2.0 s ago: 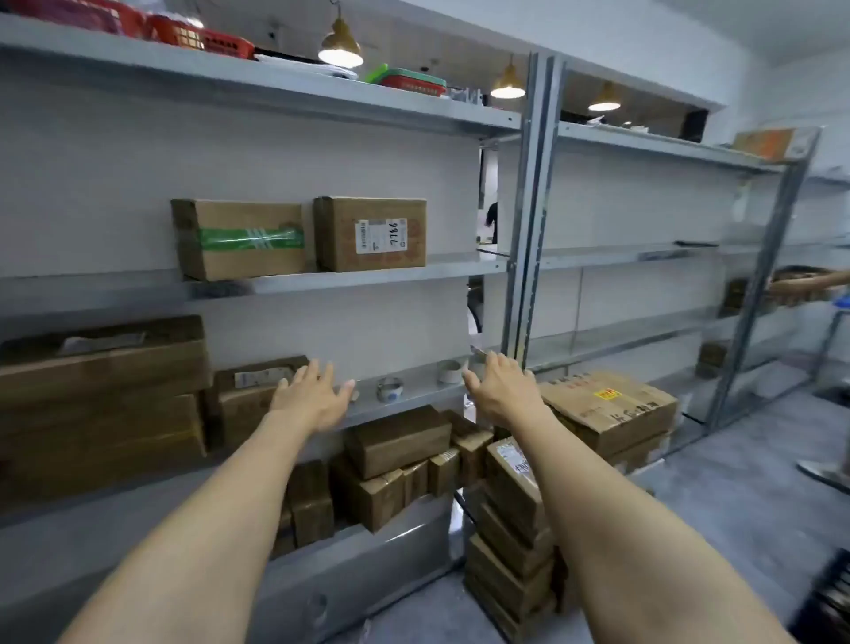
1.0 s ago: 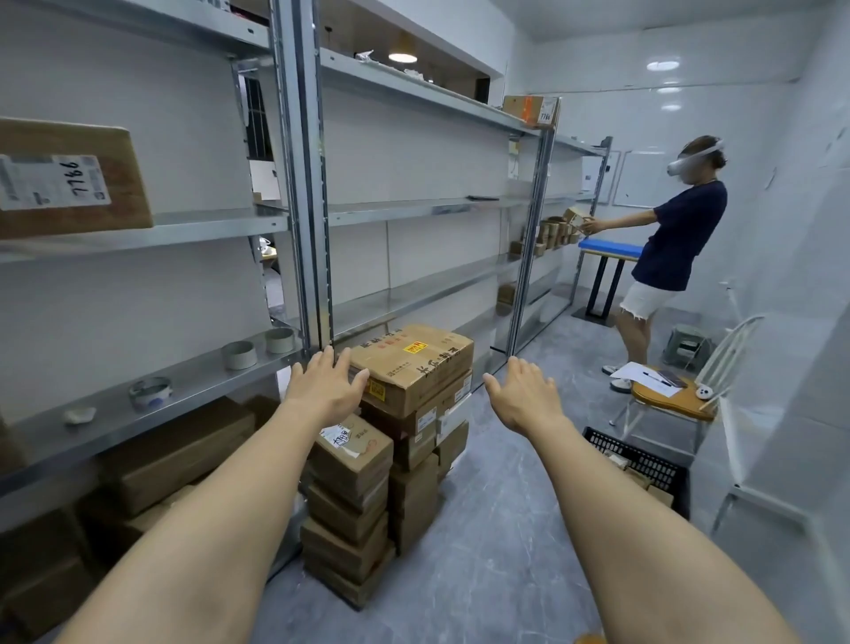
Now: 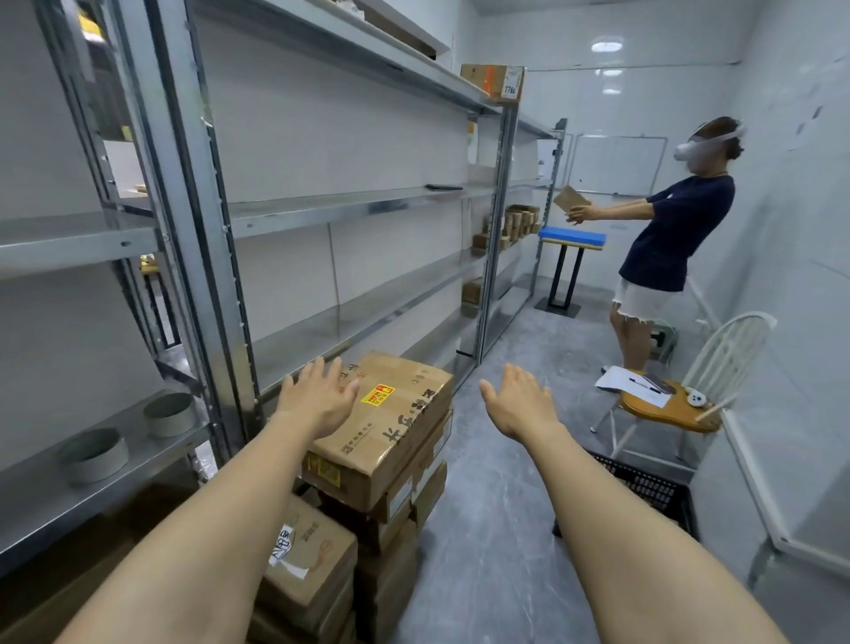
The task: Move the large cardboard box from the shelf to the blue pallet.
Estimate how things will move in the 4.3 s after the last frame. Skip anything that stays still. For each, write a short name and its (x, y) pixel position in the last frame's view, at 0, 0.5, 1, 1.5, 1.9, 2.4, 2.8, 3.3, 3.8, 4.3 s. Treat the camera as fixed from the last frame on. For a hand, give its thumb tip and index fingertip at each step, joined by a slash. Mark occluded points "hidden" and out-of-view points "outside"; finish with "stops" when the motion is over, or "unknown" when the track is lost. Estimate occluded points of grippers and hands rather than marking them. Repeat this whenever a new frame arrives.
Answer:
large cardboard box with yellow sticker: (377, 412) (377, 412) (377, 412) (377, 412) (377, 412) (373, 408) (373, 407) (371, 396) (353, 433) (346, 558)
left hand: (356, 379)/(338, 352) (383, 338)/(361, 324) (346, 318)/(324, 309) (327, 363)/(299, 363) (358, 424)/(335, 435) (348, 434)/(319, 442) (347, 433)/(318, 440) (350, 428)/(318, 438) (359, 495)/(320, 525) outside
right hand: (484, 380)/(506, 372) (465, 323)/(476, 319) (417, 302)/(422, 300) (389, 325)/(386, 319) (415, 364)/(410, 363) (415, 371)/(412, 366) (414, 371)/(411, 365) (412, 357)/(407, 349) (390, 374)/(377, 363) (349, 440)/(317, 427)

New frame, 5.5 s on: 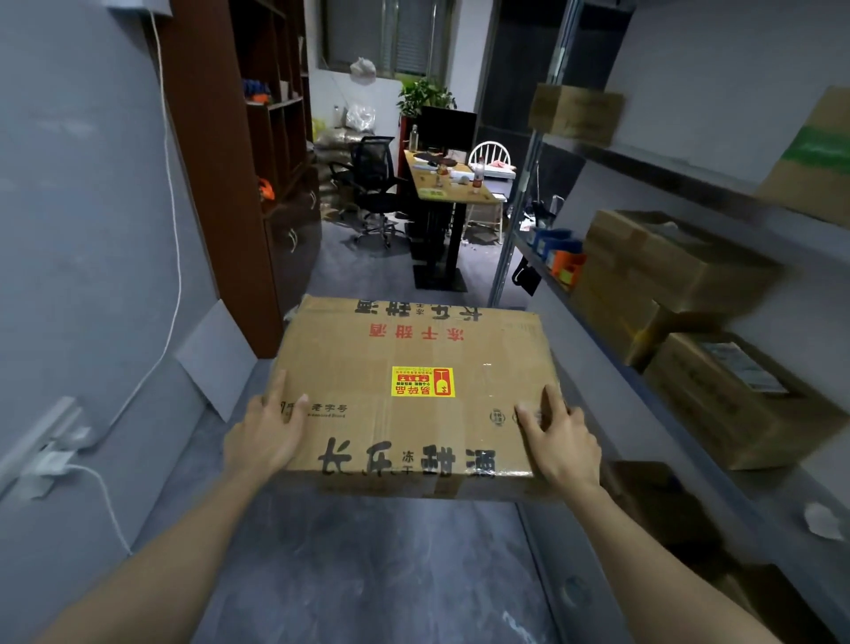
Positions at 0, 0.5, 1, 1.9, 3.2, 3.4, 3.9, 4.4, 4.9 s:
large cardboard box with yellow sticker: (413, 390) (396, 298) (368, 241) (372, 201) (369, 286) (368, 299) stops
left hand: (303, 392)/(280, 366) (314, 308)/(292, 292) (304, 242)/(286, 227) (329, 204)/(316, 195) (341, 292)/(333, 287) (342, 305)/(334, 300) stops
right hand: (523, 403)/(550, 385) (475, 303)/(493, 294) (429, 251)/(447, 248) (416, 210)/(426, 209) (399, 290)/(409, 289) (396, 304)/(405, 303) stops

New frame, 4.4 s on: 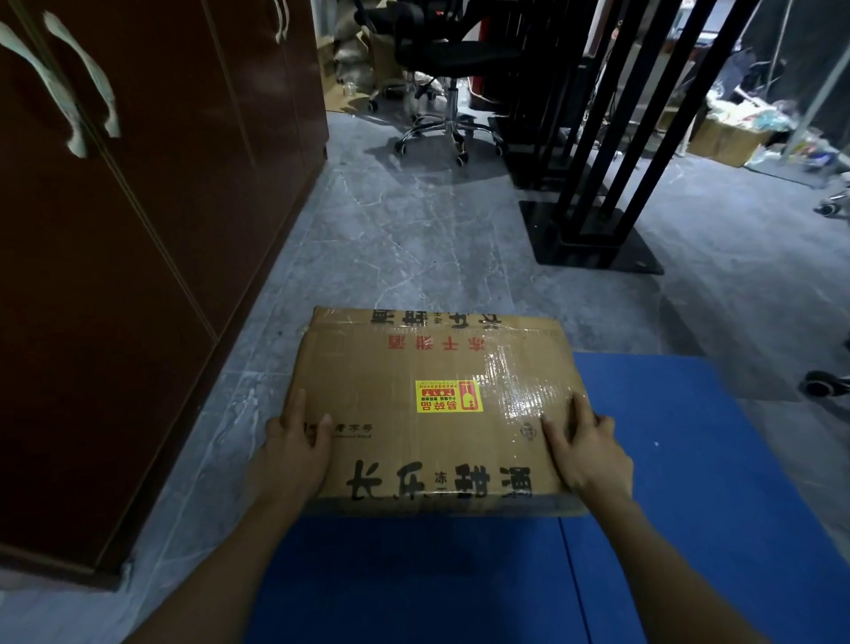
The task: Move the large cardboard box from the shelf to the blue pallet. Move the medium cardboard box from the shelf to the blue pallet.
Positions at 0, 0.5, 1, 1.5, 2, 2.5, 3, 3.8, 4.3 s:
large cardboard box with yellow sticker: (437, 404) (436, 402) (458, 385) (458, 385) (458, 385) (458, 385) (458, 385) hidden hidden
left hand: (325, 412)/(296, 385) (324, 410)/(296, 382) (330, 389)/(304, 354) outside unknown
right hand: (548, 413)/(574, 399) (546, 411)/(574, 397) (548, 406)/(584, 374) outside unknown

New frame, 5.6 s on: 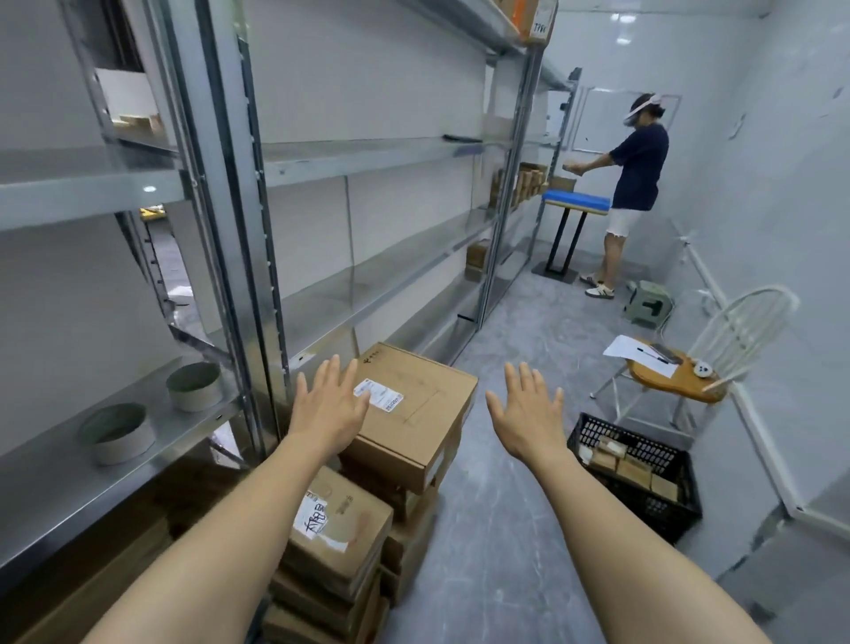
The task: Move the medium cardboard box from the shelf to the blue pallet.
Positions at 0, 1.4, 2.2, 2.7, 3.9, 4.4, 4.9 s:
flat cardboard router box with white label: (398, 405) (398, 405) (398, 405) (399, 402) (411, 404) (416, 459) (407, 606)
left hand: (366, 385)/(352, 353) (358, 329)/(337, 318) (398, 410)/(372, 415) (395, 430)/(369, 438) (424, 436)/(397, 452) (460, 505)/(441, 542) outside
right hand: (490, 390)/(511, 362) (409, 313)/(407, 300) (438, 356)/(428, 348) (441, 377)/(433, 368) (443, 367)/(432, 357) (435, 398)/(412, 386) (405, 492)/(367, 479)

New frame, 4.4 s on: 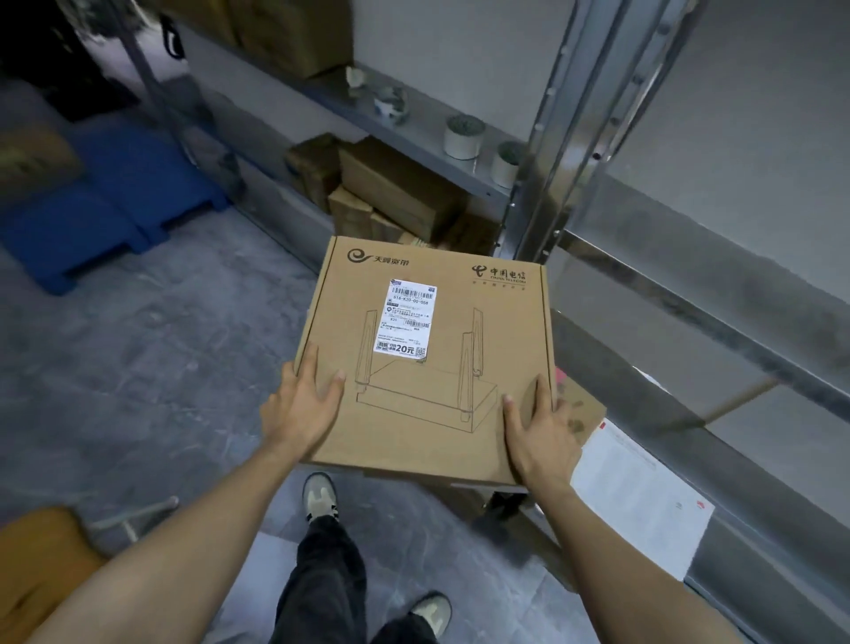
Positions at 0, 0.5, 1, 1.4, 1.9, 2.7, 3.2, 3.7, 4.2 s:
flat cardboard router box with white label: (424, 359) (277, 305) (105, 204) (1, 146) outside outside outside outside outside
left hand: (338, 369)/(310, 340) (180, 337)/(143, 320) (1, 238)/outside outside outside outside outside outside outside
right hand: (511, 394)/(544, 374) (361, 308)/(391, 284) (190, 185)/(222, 162) (88, 119)/(118, 100) (22, 43)/(48, 31) outside outside outside outside

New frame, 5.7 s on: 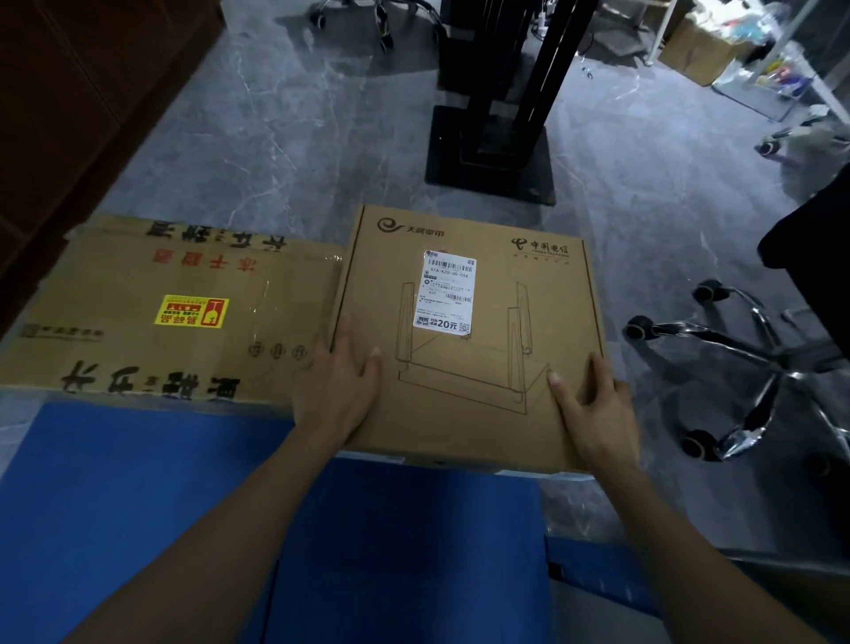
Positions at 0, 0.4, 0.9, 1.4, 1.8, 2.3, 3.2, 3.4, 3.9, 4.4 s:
flat cardboard router box with white label: (466, 336) (457, 344) (455, 360) stops
left hand: (374, 343)/(341, 309) (375, 353)/(343, 322) (380, 369)/(352, 339) (377, 381)/(351, 352) (385, 383)/(359, 356) (377, 379)/(365, 358) (304, 316)/(282, 269) (183, 183)/(154, 116) unknown
right hand: (553, 373)/(597, 354) (537, 383)/(576, 365) (531, 396)/(567, 379) (522, 398)/(559, 380) (522, 397)/(558, 378) (520, 388)/(555, 373) (517, 335)/(570, 296) (529, 259)/(610, 212) unknown

